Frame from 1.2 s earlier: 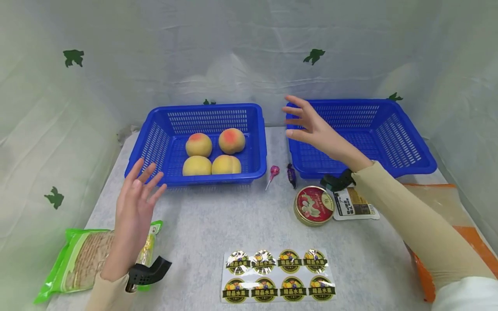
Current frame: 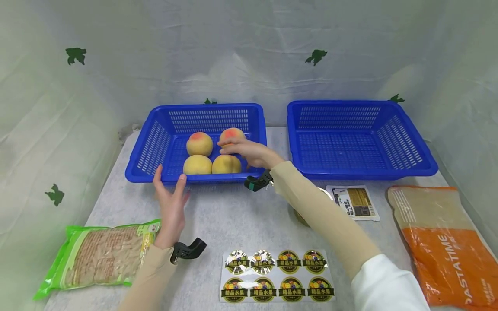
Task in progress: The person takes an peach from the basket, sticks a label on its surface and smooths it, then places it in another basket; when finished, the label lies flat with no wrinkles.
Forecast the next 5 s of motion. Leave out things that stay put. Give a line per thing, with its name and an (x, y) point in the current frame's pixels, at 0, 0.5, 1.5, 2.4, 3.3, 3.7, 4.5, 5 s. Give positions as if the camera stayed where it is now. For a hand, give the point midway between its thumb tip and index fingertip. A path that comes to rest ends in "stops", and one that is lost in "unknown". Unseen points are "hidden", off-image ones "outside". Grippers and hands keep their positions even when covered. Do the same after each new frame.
yellow-pink peach: (226, 166) (226, 166) (223, 153) (263, 209) (260, 211) (257, 204) (259, 216) (261, 217)
right hand: (212, 148) (210, 160) (214, 141) (255, 200) (251, 204) (256, 201) (251, 203) (254, 206)

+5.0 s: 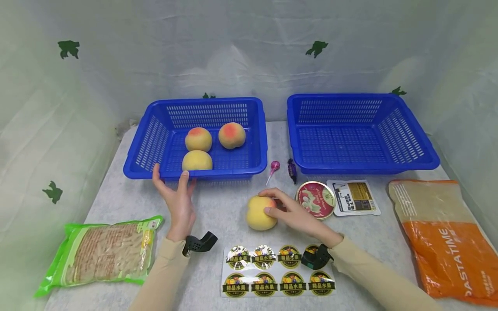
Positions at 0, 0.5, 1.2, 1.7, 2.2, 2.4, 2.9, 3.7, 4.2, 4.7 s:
round black-gold fruit label: (239, 257) (239, 257) (239, 257) (239, 257) (237, 259) (238, 262) (243, 268) (266, 211) (262, 210) (260, 210)
left hand: (164, 169) (163, 168) (213, 246) (222, 285) (222, 285) (222, 284) (221, 285) (223, 277) (224, 272) (235, 236)
right hand: (255, 202) (257, 201) (242, 232) (235, 256) (232, 257) (233, 257) (236, 256) (260, 201) (255, 201) (252, 201)

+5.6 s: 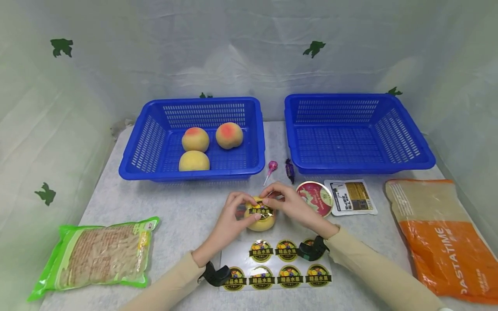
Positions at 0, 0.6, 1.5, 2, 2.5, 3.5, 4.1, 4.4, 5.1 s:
yellow-pink peach: (259, 214) (259, 215) (260, 215) (260, 215) (260, 217) (261, 216) (272, 195) (289, 150) (317, 127)
round black-gold fruit label: (261, 211) (259, 212) (261, 212) (260, 214) (261, 216) (262, 215) (272, 191) (290, 144) (319, 120)
left hand: (251, 210) (245, 210) (250, 214) (251, 215) (250, 216) (257, 217) (268, 196) (288, 150) (316, 123)
right hand: (255, 199) (256, 206) (256, 210) (259, 204) (257, 202) (295, 192) (357, 168) stops

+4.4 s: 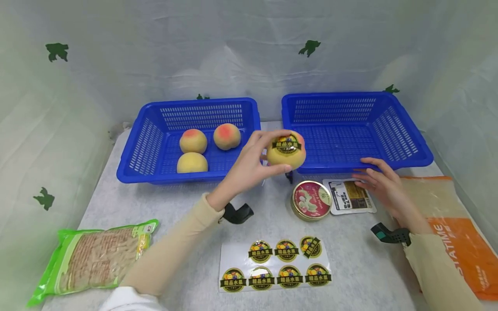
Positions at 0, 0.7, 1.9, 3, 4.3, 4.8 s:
yellow-pink peach: (286, 150) (313, 126) (308, 139) stops
round black-gold fruit label: (286, 144) (316, 120) (310, 133) (306, 133) stops
left hand: (284, 150) (312, 123) (304, 134) (240, 114) (153, 171) (156, 169)
right hand: (356, 166) (356, 166) (355, 167) (352, 169) (196, 134) (181, 145)

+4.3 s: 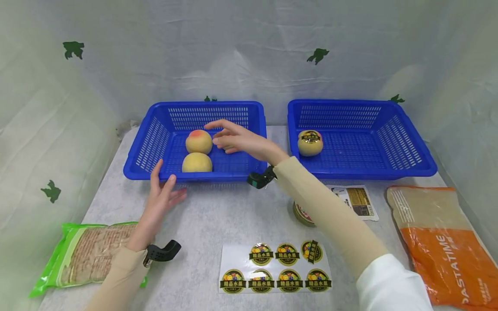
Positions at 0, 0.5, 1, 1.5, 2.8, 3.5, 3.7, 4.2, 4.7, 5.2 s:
yellow-pink peach: (197, 164) (197, 164) (196, 165) (199, 159) (254, 173) (269, 211) (265, 210) (264, 209) stops
left hand: (160, 169) (163, 167) (164, 168) (166, 169) (166, 170) (166, 169) (166, 169) (166, 169) (165, 169) (183, 183)
right hand: (204, 134) (188, 144) (181, 162) (187, 149) (252, 162) (264, 203) (259, 204) (255, 202) (257, 201) (266, 199)

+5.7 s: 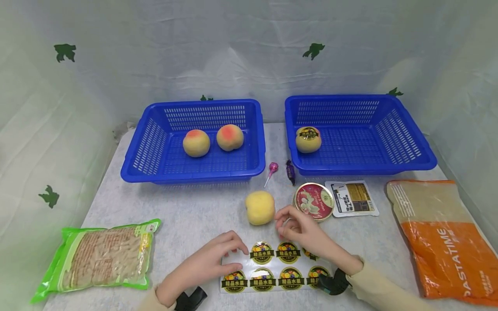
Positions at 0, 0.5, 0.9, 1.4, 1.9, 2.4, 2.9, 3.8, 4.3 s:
round black-gold fruit label: (261, 253) (261, 253) (261, 256) (268, 261) (272, 229) (261, 209) stops
left hand: (239, 260) (240, 266) (241, 267) (240, 265) (241, 255) (245, 207) (246, 205) (252, 207) (250, 203)
right hand: (269, 225) (257, 249) (258, 253) (260, 253) (265, 220) (256, 201) (254, 199) (256, 202) (255, 206)

